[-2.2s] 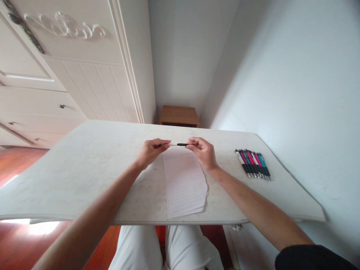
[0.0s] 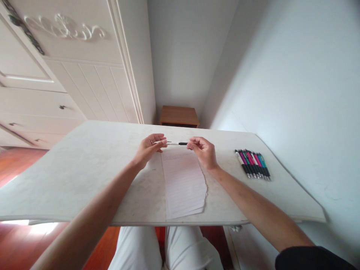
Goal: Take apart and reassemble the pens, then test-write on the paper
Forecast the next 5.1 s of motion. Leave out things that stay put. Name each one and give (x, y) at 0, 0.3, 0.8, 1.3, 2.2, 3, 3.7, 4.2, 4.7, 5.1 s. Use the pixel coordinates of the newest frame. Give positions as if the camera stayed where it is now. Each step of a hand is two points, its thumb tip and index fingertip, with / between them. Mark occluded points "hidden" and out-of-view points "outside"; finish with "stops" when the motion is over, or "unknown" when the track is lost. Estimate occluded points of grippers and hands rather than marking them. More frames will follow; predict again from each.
left hand: (167, 141)/(166, 139) (167, 140)/(165, 149) (167, 139)/(167, 143) (166, 139)/(166, 140) (167, 140)/(166, 149) (166, 139)/(168, 143) (167, 144)/(164, 138) (167, 140)/(167, 145) (167, 142)/(166, 139) (168, 142)/(168, 145)

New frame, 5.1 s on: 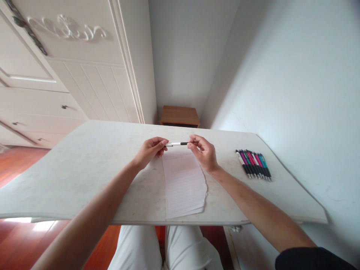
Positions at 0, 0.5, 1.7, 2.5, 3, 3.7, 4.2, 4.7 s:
left hand: (168, 142)/(168, 144) (166, 139)/(168, 144) (168, 143)/(166, 150) (165, 143)/(167, 143) (168, 140)/(169, 149) (169, 143)/(170, 143) (173, 148)/(171, 145) (172, 149)/(171, 144)
right hand: (189, 145)/(189, 138) (190, 144)/(190, 138) (191, 144)/(191, 137) (185, 148)/(186, 141) (186, 148)/(186, 146) (185, 149)/(186, 148) (184, 151)/(185, 149) (185, 148)/(186, 151)

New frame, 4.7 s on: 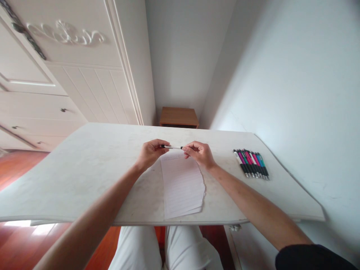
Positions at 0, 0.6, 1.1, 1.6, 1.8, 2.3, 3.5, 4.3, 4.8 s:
white pen with black grip: (177, 148) (177, 148) (177, 148) (176, 149) (177, 149) (171, 143) (173, 145) stops
right hand: (183, 149)/(185, 152) (183, 150)/(185, 152) (183, 149)/(185, 152) (181, 153)/(182, 150) (181, 153)/(181, 149) (198, 141)/(198, 141) (191, 145)/(191, 144) stops

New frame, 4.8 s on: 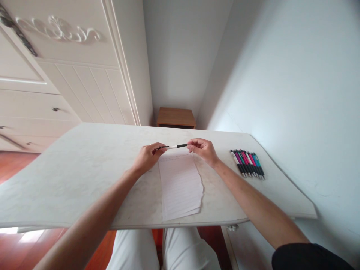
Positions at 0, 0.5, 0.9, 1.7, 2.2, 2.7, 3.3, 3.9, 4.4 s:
left hand: (166, 148)/(168, 149) (164, 143)/(167, 144) (167, 148)/(163, 143) (164, 144)/(162, 144) (167, 147)/(164, 144) (168, 148)/(166, 148) (165, 147)/(165, 144) (162, 144)/(161, 142) (168, 156)/(166, 149)

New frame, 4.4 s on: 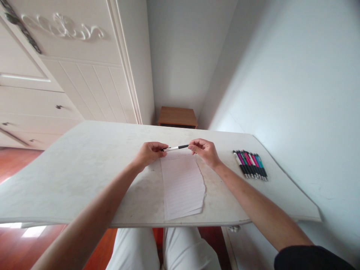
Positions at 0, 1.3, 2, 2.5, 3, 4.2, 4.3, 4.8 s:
white pen with black grip: (175, 148) (178, 148) (177, 147) (177, 146) (183, 159) (199, 147) stops
left hand: (170, 155)/(168, 148) (167, 150)/(164, 150) (166, 148)/(163, 148) (168, 144)/(164, 141) (177, 151)/(173, 145) (169, 154)/(171, 153) stops
right hand: (189, 146)/(190, 147) (191, 142)/(194, 152) (191, 141)/(196, 153) (189, 145)/(190, 155) (183, 162)/(177, 151) (208, 131)/(202, 140) stops

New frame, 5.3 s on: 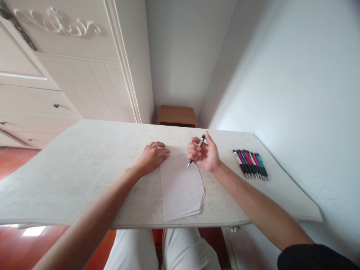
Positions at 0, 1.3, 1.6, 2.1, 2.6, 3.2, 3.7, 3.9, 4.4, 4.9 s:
white pen with black grip: (196, 151) (194, 161) (194, 159) (198, 155) (199, 154) (201, 153) (191, 146) (195, 148) (193, 151) (193, 152)
right hand: (204, 132)/(195, 140) (192, 141)/(180, 147) (194, 139)/(180, 145) (204, 134)/(189, 137) (207, 133)/(193, 134) (200, 135)/(191, 139) (188, 146)/(183, 147) (183, 151)/(186, 152) (181, 155)/(182, 156) (182, 156)/(183, 158)

